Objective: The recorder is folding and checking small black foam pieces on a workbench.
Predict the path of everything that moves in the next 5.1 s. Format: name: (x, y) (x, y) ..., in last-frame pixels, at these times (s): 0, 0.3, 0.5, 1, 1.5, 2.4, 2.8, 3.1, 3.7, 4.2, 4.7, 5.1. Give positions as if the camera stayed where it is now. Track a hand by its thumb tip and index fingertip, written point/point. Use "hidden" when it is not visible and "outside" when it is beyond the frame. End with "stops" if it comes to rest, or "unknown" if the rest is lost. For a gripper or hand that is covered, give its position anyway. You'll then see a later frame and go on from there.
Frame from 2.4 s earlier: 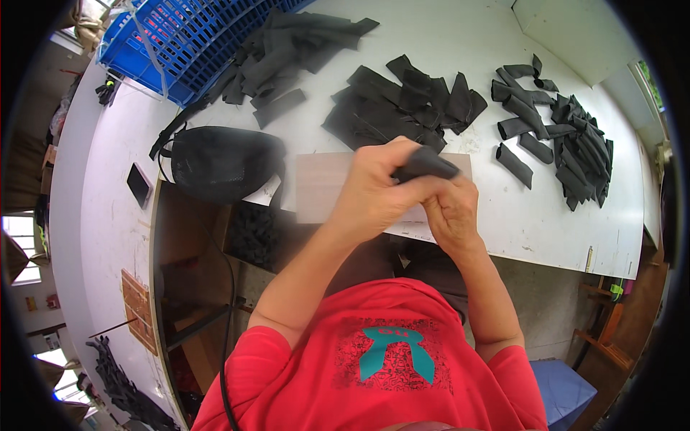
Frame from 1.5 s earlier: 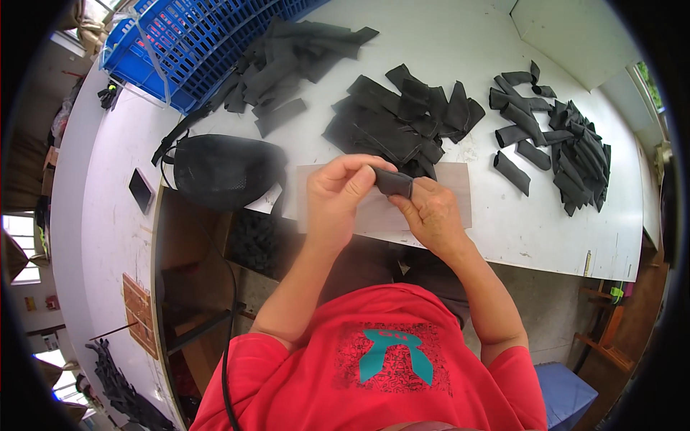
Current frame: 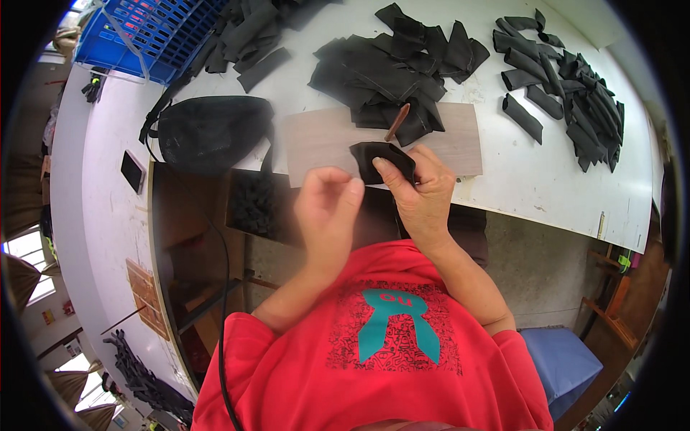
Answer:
black foam sleeve: (383, 161) (395, 165) (394, 165) (394, 171) (382, 163) (384, 161) (399, 174) (410, 159) (399, 132) (373, 117) (413, 130) (422, 141)
left hand: (353, 182)/(347, 179) (393, 168)/(384, 174) (387, 168)/(383, 169) (386, 171)/(381, 173) (391, 181)/(387, 183) (370, 166)/(370, 149) (394, 179)/(404, 154) (392, 137)/(399, 115) (378, 128)/(377, 108) (338, 123)/(344, 115) (417, 137)/(419, 120) (420, 131)/(422, 114)
right hand: (381, 164)/(397, 172) (398, 170)/(408, 171) (402, 173)/(412, 174) (404, 179)/(413, 181) (395, 179)/(401, 169) (398, 154)/(394, 164) (414, 158)/(414, 160) (428, 134)/(437, 138) (409, 123)/(409, 137) (401, 142)/(420, 139) (399, 147)/(391, 136) (399, 145)/(402, 136)

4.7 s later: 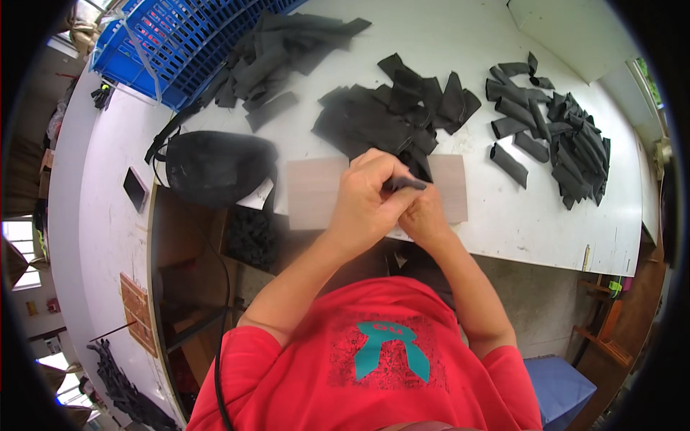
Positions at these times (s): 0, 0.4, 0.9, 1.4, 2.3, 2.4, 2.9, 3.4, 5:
black foam sleeve: (403, 184) (410, 197) (373, 179) (565, 106) hidden hidden hidden hidden hidden
black foam sleeve: (453, 97) (453, 97) (453, 97) (453, 97) (462, 158) (456, 172) (436, 188) (412, 194) (399, 231)
left hand: (406, 192)/(409, 178) (408, 194)/(411, 178) (335, 172)/(346, 162) (334, 171)/(349, 168) (429, 212)/(427, 193) (429, 207)/(429, 189) (422, 210)/(421, 206) (416, 215)/(413, 211) (394, 229)/(395, 211)
right hand: (390, 197)/(384, 187) (391, 196)/(393, 189) (383, 198)/(400, 193) (544, 119)/(503, 129) (472, 167)/(467, 173) (465, 184)/(459, 183) (445, 197)/(439, 196) (442, 205)/(452, 188) (423, 211)/(417, 218)

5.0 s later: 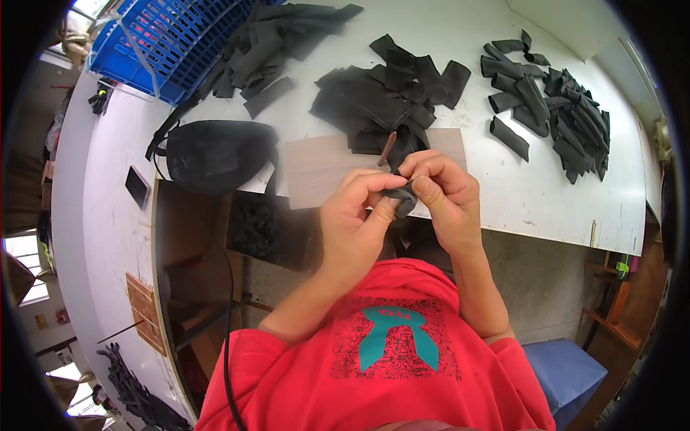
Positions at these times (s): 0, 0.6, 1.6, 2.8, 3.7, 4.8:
black foam sleeve: (401, 198) (393, 154) (388, 159) (388, 137) (401, 147) hidden
left hand: (397, 195)/(396, 178) (370, 142)/(380, 130) (370, 153)/(373, 137) (405, 150)/(404, 137) (403, 150)/(407, 132) (336, 158)/(345, 153)
right hand: (423, 175)/(419, 183) (402, 132)/(402, 152) (389, 139)/(391, 152) (388, 154)/(399, 153) (385, 162)/(384, 151) (501, 56)/(485, 69)

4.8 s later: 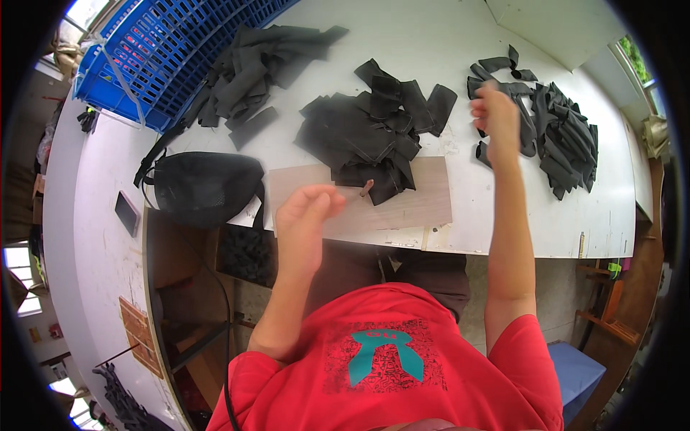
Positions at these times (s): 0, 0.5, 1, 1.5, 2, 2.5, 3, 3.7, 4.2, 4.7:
black foam sleeve: (415, 105) (434, 100) (425, 216) (421, 240) (420, 247) (404, 249) (392, 236) (380, 206) (364, 261) (371, 227)
left hand: (323, 196)/(332, 190) (356, 221)/(363, 218) (414, 206)/(414, 204) (404, 244)/(403, 223) (395, 243)/(392, 237) (399, 253)/(396, 254) (381, 239)/(380, 234) (370, 236)/(365, 223) (365, 269)/(373, 226) (363, 231)/(351, 212)
right hand: (491, 80)/(475, 93) (437, 105)/(443, 105) (424, 232)/(435, 228) (431, 233)/(425, 230) (408, 242)/(419, 240) (414, 246)/(415, 238) (392, 267)/(404, 240) (387, 234)/(383, 231) (378, 236)/(371, 243) (385, 227)/(392, 228)

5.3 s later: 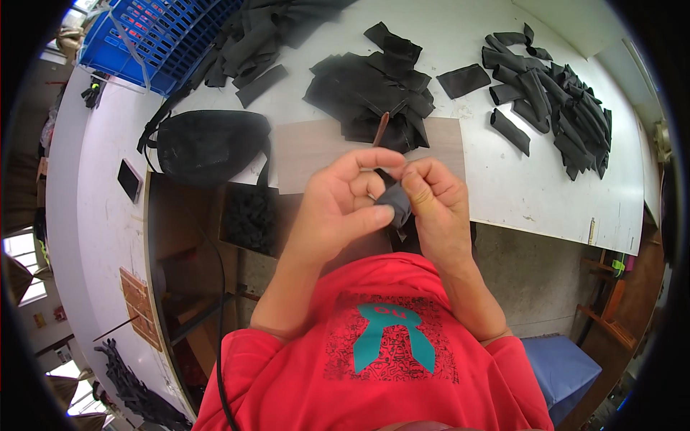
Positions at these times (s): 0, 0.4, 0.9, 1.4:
black foam sleeve: (394, 201) (381, 151) (381, 127) (377, 117)
left hand: (390, 211)/(395, 158) (369, 144)/(364, 129) (352, 123)/(371, 104) (352, 115)/(358, 109)
right hand: (407, 175)/(398, 183) (397, 145)/(412, 148) (400, 101)/(400, 127) (394, 99)/(394, 127)

